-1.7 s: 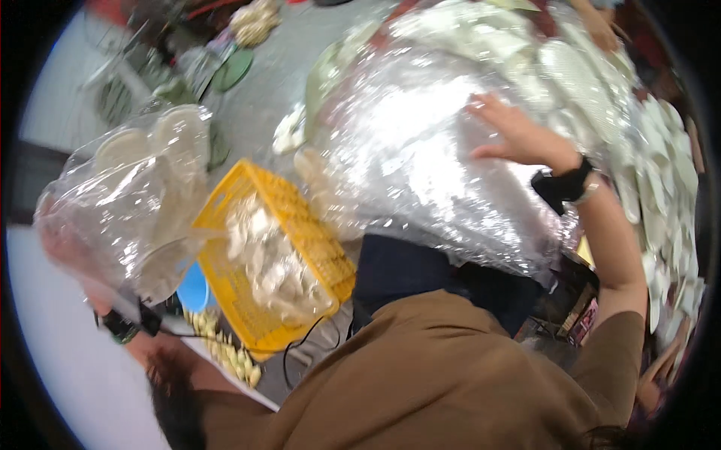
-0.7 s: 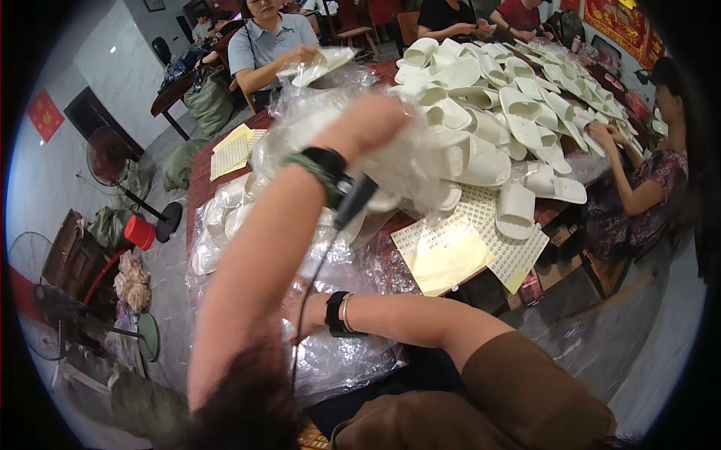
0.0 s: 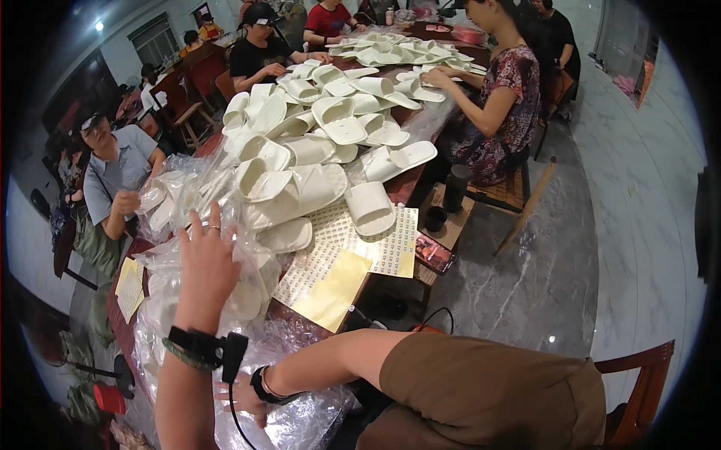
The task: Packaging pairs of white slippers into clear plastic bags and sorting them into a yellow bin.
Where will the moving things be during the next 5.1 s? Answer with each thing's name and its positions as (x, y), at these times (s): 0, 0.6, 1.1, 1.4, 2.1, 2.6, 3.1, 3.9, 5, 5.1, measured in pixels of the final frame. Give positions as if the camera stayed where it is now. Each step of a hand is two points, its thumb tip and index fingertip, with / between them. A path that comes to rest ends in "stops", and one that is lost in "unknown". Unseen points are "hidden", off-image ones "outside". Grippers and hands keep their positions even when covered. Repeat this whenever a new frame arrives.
stack of clear plastic bags: (282, 394) (282, 394) (270, 399) (287, 393) (275, 380) (284, 371) (284, 368) (189, 423) (363, 93) (362, 92)
left hand: (230, 261)/(231, 226) (158, 411)/(129, 406) outside outside (218, 421)/(204, 413) (220, 400)/(222, 395) (220, 398)/(217, 393) (98, 440)/(82, 416) (252, 360)/(228, 324) (253, 356)/(231, 319)
right hand: (263, 432)/(223, 410) (268, 420)/(227, 402) (279, 416)/(237, 409) (296, 420)/(259, 430) (279, 399)/(246, 396) (281, 393)/(250, 391) (286, 391)/(253, 389) (151, 437)/(45, 292) (405, 96)/(405, 92) (418, 87)/(415, 85)

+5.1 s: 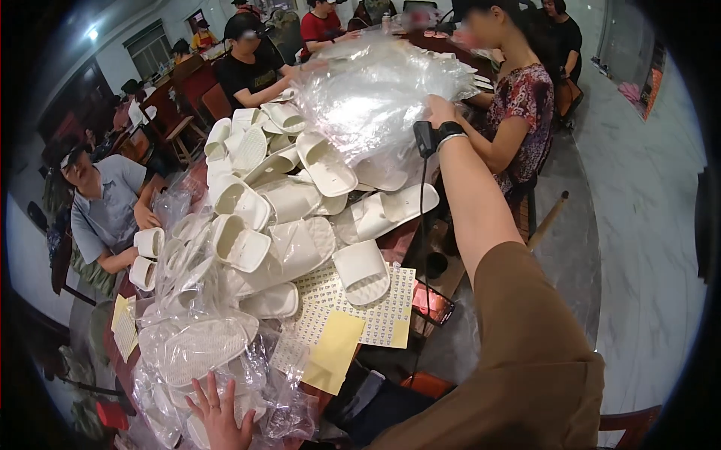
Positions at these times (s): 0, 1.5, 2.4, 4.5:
stack of clear plastic bags: (381, 96) (416, 65) (388, 71) hidden
left hand: (254, 407)/(231, 375) (254, 408)/(236, 380) (192, 437)/(167, 427) (202, 441)/(171, 444)
right hand: (445, 96)/(442, 93) (472, 56)/(465, 50) (452, 66)/(449, 67) (393, 71)/(390, 57)

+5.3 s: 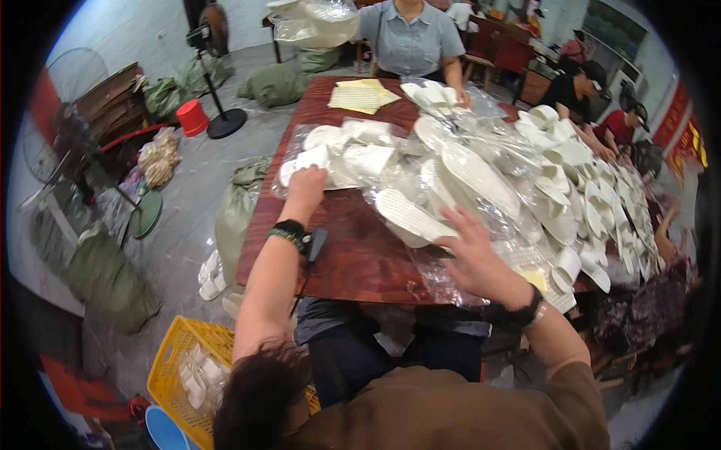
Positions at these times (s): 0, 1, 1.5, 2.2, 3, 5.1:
bagged pair of white slippers: (321, 169) (320, 255) (317, 256) (307, 258) stops
bunch of bagged white slippers: hidden (277, 335) (277, 335) (277, 335) (286, 340) (456, 99)
left hand: (317, 180)/(321, 179) (349, 269)/(352, 252) (267, 315)/(248, 309) unknown
right hand: (448, 264)/(438, 242) (432, 217)/(414, 171) (373, 296)/(348, 241) (435, 308)/(409, 263) (465, 306)/(443, 261) (333, 306)/(323, 280)

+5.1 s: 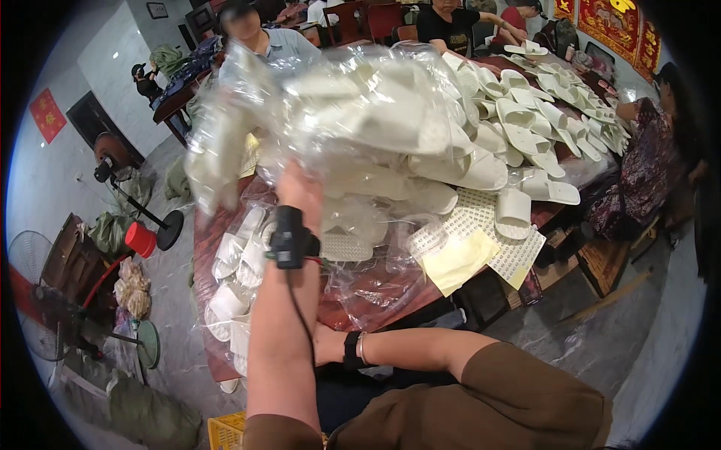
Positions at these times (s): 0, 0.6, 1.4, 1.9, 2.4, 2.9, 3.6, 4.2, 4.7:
bunch of bagged white slippers: (327, 112) (367, 151) (399, 130) stops
bagged pair of white slippers: (260, 379) (260, 379) (260, 379) (260, 379) (260, 379) (262, 384) (301, 380) (313, 363) (276, 383)
bagged pair of white slippers: (301, 342) (301, 342) (301, 342) (301, 342) (301, 342) (301, 342) (301, 342) (317, 336) hidden
left hand: (296, 164)/(297, 162) (309, 180)/(315, 170) (342, 266)/(325, 229) (191, 347)/(193, 341) (286, 369)/(271, 387) (283, 387)/(283, 388) (309, 373)/(309, 374) (335, 352)/(336, 349) (293, 400)/(290, 395)
right hand: (303, 360)/(284, 343) (314, 352)/(295, 340) (313, 348)/(286, 324) (316, 340)/(279, 313) (372, 333)/(356, 284) (365, 298)/(380, 283) (386, 330)/(393, 295) (344, 343)/(343, 296) (333, 357)/(294, 329)

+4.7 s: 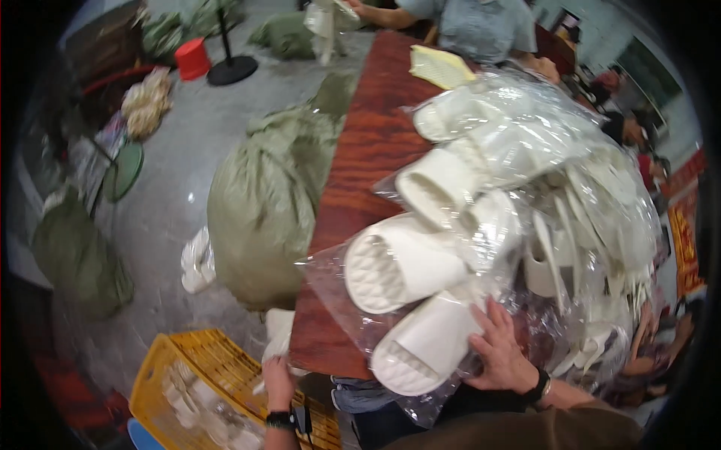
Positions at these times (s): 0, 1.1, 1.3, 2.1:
bagged pair of white slippers: (278, 337) (651, 53) (563, 161) (534, 231)
bagged pair of white slippers: hidden outside (558, 132) (520, 156)
right hand: (462, 376)/(464, 335) (443, 360)/(452, 320) (442, 362)/(450, 321) (442, 370)/(458, 324)

